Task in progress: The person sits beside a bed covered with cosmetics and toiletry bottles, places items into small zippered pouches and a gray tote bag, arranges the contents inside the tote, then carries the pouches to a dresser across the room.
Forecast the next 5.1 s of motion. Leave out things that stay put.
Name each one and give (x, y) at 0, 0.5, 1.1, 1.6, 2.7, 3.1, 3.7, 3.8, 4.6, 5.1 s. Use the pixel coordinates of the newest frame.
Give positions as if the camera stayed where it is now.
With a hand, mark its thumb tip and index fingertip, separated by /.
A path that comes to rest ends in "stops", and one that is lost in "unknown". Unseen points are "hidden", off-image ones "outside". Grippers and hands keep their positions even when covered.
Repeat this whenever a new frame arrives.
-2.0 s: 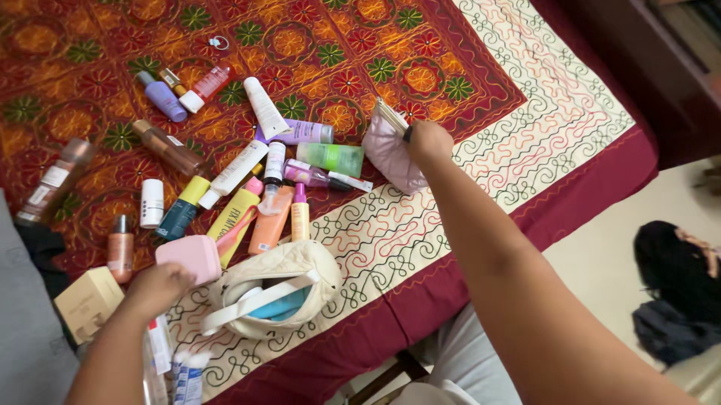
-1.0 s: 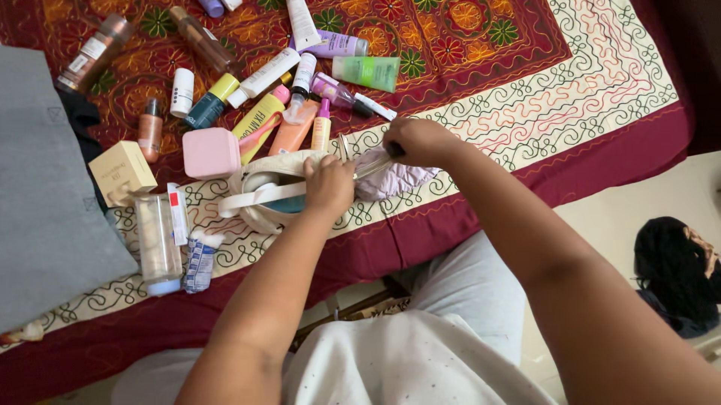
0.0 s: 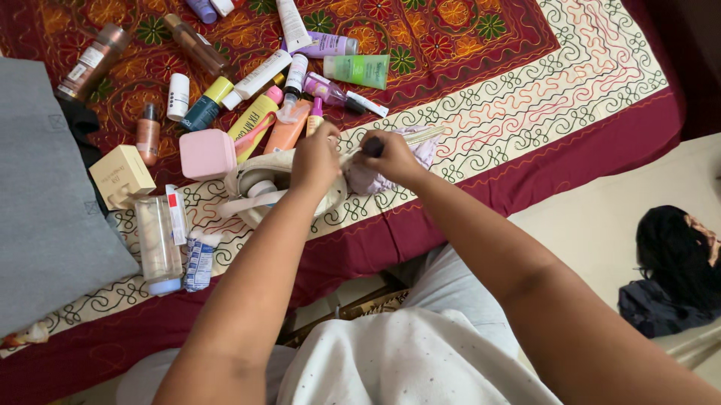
lilac quilted pouch: (394, 160) (381, 175) (400, 170) (391, 177) (370, 173) (368, 177) (387, 176) (387, 174) (387, 165) (370, 170)
cream pouch with strap: (276, 189) (276, 189) (276, 189) (276, 189) (276, 189) (276, 189) (276, 189) (276, 189) (273, 199) (264, 205)
small dark cosmetic container: (373, 146) (396, 142) (455, 109) (379, 181) hidden hidden hidden hidden hidden hidden
left hand: (337, 141)/(338, 140) (350, 176)/(347, 168) (363, 187)/(366, 184) (362, 201)/(359, 202) (425, 165)/(416, 147) (430, 177)/(425, 159) (395, 148)/(400, 146) (390, 149)/(396, 146) (313, 152)/(306, 151) (308, 221)/(291, 160)
right hand: (362, 163)/(363, 150) (386, 157)/(385, 142) (441, 126)/(444, 99) (401, 173)/(393, 164) (428, 160)/(430, 147) (435, 167)/(435, 154) (413, 162)/(406, 145) (410, 156)/(407, 147) (435, 134)/(435, 130) (381, 168)/(369, 141)

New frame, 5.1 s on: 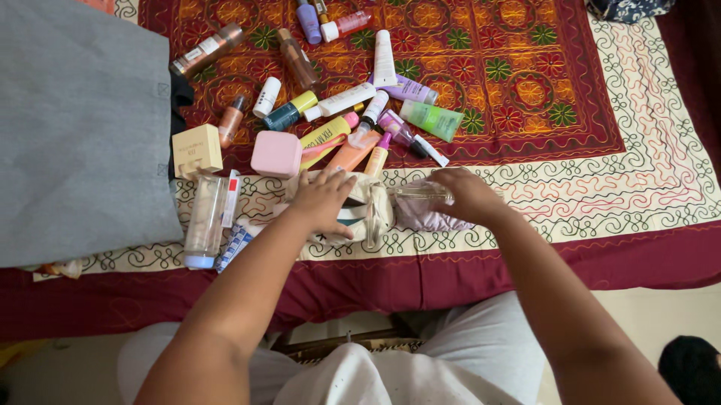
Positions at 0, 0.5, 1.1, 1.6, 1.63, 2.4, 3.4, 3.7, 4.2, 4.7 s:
lilac quilted pouch: (428, 207) (445, 192) (461, 185) stops
left hand: (351, 238)/(352, 177) (330, 205)/(338, 200) (303, 199)/(305, 192) (326, 247)/(323, 240) (323, 239)/(320, 232) (305, 190)/(303, 190) (312, 199)/(312, 209) (314, 202)/(313, 211) (289, 202)/(286, 211) (285, 198)/(287, 204)
right hand: (435, 208)/(430, 180) (455, 171)/(455, 169) (356, 225)/(349, 202) (363, 228)/(343, 221) (361, 225)/(343, 220) (322, 200)/(317, 192) (329, 205)/(330, 203) (340, 201)/(336, 201) (366, 195)/(386, 186) (406, 189)/(415, 186)

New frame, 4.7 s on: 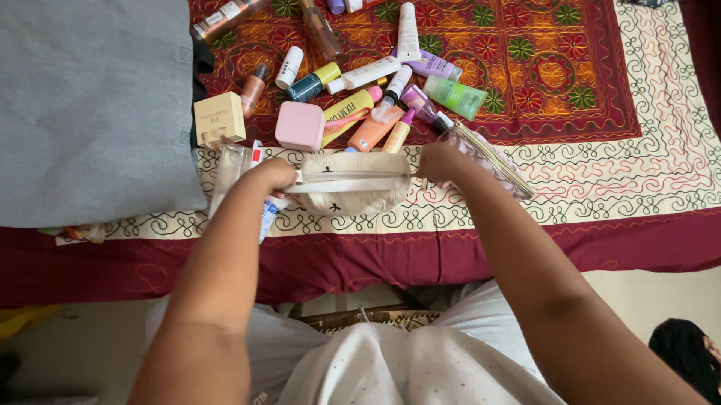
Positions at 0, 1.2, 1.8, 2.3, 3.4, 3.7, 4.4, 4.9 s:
lilac quilted pouch: (491, 161) (491, 161) (489, 189) (519, 197) (500, 177) stops
cream pouch with strap: (354, 183) (587, 112) (563, 175) (565, 175) stops
gray tote bag: (97, 113) (97, 113) (97, 113) (97, 113) (97, 113) (97, 113) (86, 54) (267, 8)
left hand: (296, 178)/(297, 185) (490, 86)/(476, 89) (442, 173)/(445, 169) (479, 185)/(485, 179) (261, 143)/(247, 108) (110, 170)/(59, 151) (84, 85)/(83, 60) outside
right hand: (419, 172)/(427, 169) (579, 144)/(576, 132) (528, 200)/(570, 169) (550, 177)/(567, 171) (422, 134)/(422, 119) (394, 154)/(392, 142) (365, 150)/(362, 134) (383, 129)/(396, 62)

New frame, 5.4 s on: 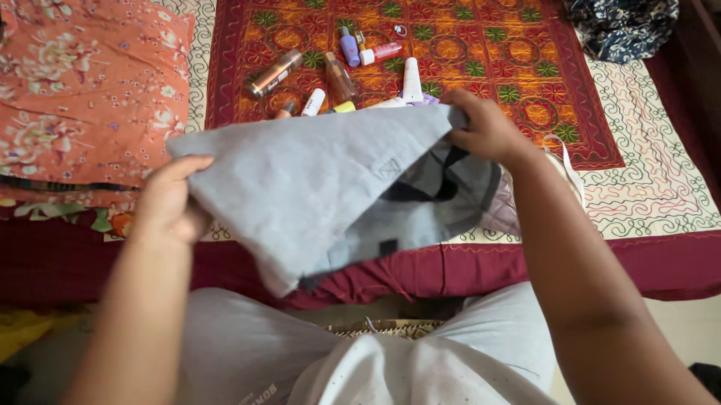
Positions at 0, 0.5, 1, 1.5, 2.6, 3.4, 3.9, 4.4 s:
gray tote bag: (332, 191) (354, 215) (351, 204) (345, 162) (288, 170) (232, 204) (252, 203) (295, 177)
purple bottle with black cap: (423, 144) (423, 144) (423, 144) (423, 144) (423, 144) (423, 144) (424, 153) (395, 140)
left hand: (205, 158)/(219, 147) (367, 247)/(371, 217) (315, 151)/(318, 103) (257, 143)/(280, 99) (171, 191)/(173, 134) (109, 216)/(87, 132) (152, 235)/(133, 139) (241, 180)/(204, 96)
right hand: (453, 136)/(447, 104) (402, 144)/(390, 129) (425, 148)/(427, 115) (439, 76)/(434, 59) (353, 142)/(346, 85) (433, 112)/(431, 110) (419, 178)/(436, 165) (412, 180)/(405, 186)

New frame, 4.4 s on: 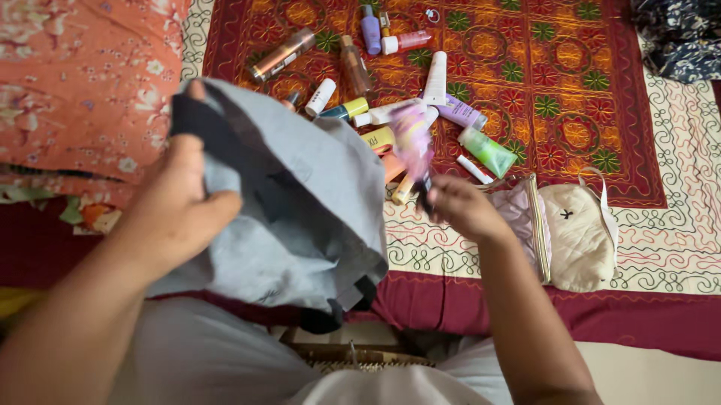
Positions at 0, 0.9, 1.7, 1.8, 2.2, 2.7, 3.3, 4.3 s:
gray tote bag: (287, 208) (254, 236) (302, 228) (304, 228) (298, 225) (299, 208) (289, 206) (440, 132)
brown bottle with gold cap: (355, 66) (355, 66) (365, 74) (366, 78) (373, 90) (377, 159) hidden hidden
left hand: (228, 191)/(189, 88) (143, 263)/(124, 161) (192, 285)/(185, 187) (199, 283)/(193, 188) (216, 269)/(207, 175) (288, 130)/(286, 115) (248, 149)/(241, 113) (366, 82)/(370, 65)
right hand: (427, 194)/(417, 198) (394, 153)/(381, 155) (363, 113)/(363, 104) (366, 110)/(365, 102) (371, 104)/(372, 102) (428, 155)/(409, 152) (269, 250)/(252, 235) (506, 115)/(524, 94)

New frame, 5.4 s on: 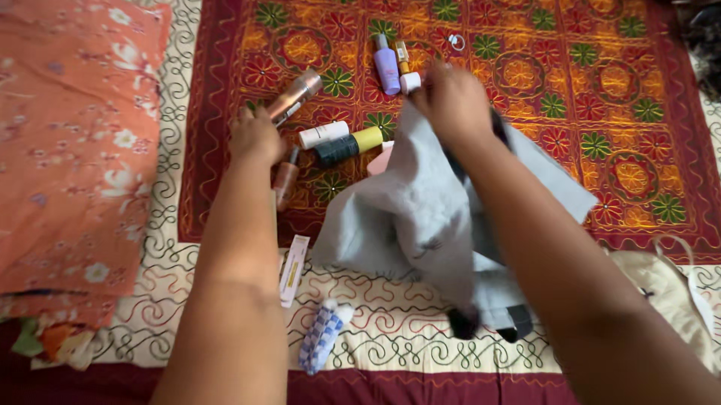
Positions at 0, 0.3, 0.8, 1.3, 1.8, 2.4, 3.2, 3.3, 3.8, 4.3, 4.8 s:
gray tote bag: (445, 219) (458, 212) (458, 212) (445, 217) (483, 217) (441, 191) (442, 262) (439, 266) (416, 284) (389, 266) (411, 288)
bronze mist bottle with clear cap: (288, 100) (293, 103) (373, 71) (561, 125) hidden hidden hidden hidden hidden hidden hidden
pink bottle with white cap: (415, 81) (415, 81) (415, 81) (415, 81) (415, 81) (415, 81) (415, 81) (415, 81) (415, 81) (429, 81) (443, 83)
left hand: (281, 136)/(259, 98) (289, 138)/(261, 102) (372, 120)/(341, 77) (416, 229)/(409, 229) (450, 295)/(441, 287) (329, 169)/(327, 163) (353, 233)/(395, 176) (361, 258)/(403, 186) (401, 248)/(416, 211) (408, 285)/(417, 249) (394, 246)/(398, 222)
right hand: (416, 89)/(426, 84) (315, 94)/(315, 83) (362, 54)/(370, 45) (536, 131)/(545, 102) (429, 220)/(425, 187) (553, 239)/(530, 195) (546, 240)/(516, 227) (532, 207)/(506, 195) (444, 105)/(449, 74) (430, 100)/(426, 67) (426, 96)/(439, 80)

